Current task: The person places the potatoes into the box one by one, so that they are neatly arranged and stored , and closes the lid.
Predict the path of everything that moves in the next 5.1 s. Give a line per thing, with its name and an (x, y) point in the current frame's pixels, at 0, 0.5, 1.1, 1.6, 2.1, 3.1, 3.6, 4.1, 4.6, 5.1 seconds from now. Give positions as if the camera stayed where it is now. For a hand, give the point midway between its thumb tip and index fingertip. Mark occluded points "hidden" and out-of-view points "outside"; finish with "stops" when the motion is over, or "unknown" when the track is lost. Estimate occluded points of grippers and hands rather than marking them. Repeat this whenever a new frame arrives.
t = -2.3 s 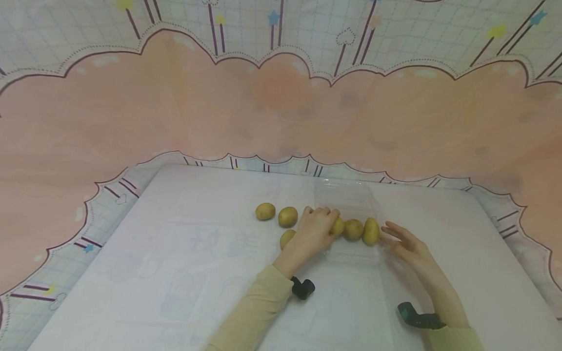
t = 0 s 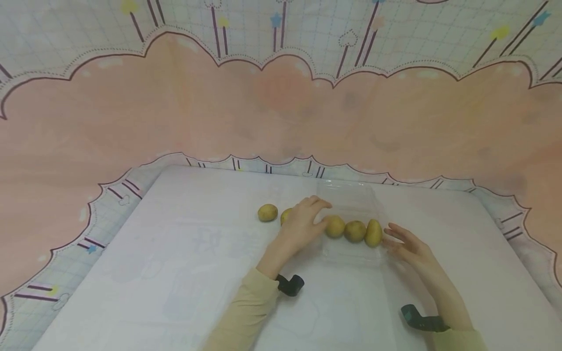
left hand: (324, 212) (308, 201) (278, 195) (262, 198) (259, 203) (263, 208) stops

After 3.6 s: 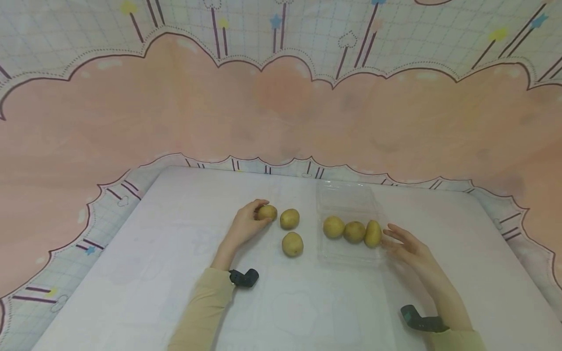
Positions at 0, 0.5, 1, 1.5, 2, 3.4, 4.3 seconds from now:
oval yellow potato: (267, 214) (267, 213) (266, 214) (266, 214) (268, 212) (279, 210) (292, 215)
left hand: (263, 211) (263, 212) (263, 213) (263, 213) (266, 211) (276, 209) (290, 214)

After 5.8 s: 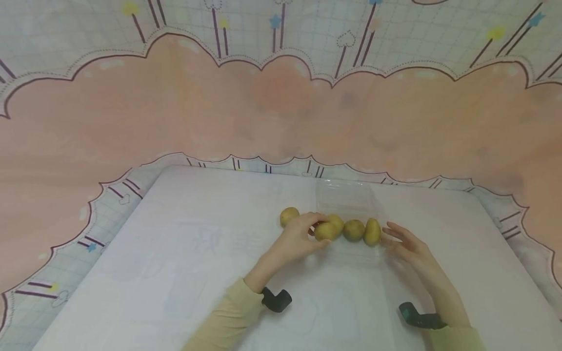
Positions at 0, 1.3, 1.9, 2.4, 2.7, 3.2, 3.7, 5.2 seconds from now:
oval yellow potato: (326, 231) (357, 238) (369, 243) (373, 244) (375, 246) (377, 247) (376, 249) (374, 251)
left hand: (323, 231) (357, 241) (365, 243) (369, 245) (369, 247) (372, 246) (370, 247) (371, 241)

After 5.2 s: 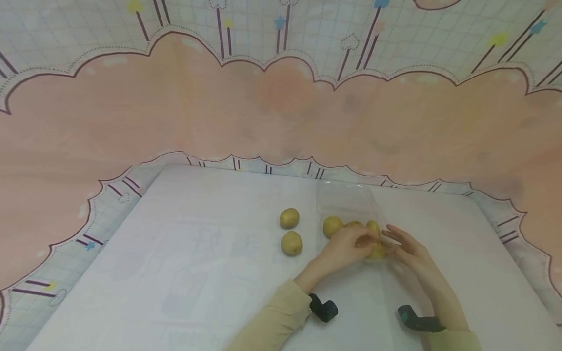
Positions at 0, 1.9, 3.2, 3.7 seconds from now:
left hand: (371, 243) (326, 230) (287, 208) (283, 209)

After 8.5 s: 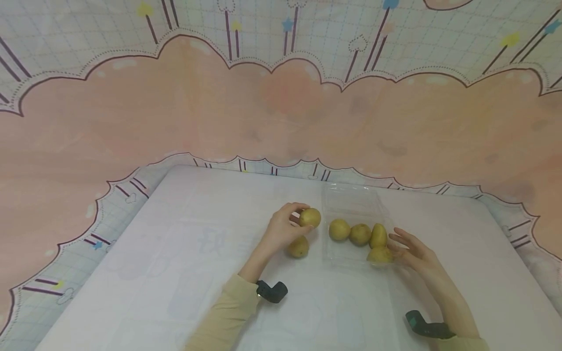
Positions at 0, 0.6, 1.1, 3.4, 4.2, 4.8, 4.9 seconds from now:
yellow potato: (310, 218) (317, 222) (325, 230) (362, 244) stops
left hand: (305, 218) (312, 223) (321, 229) (360, 244) (355, 245) stops

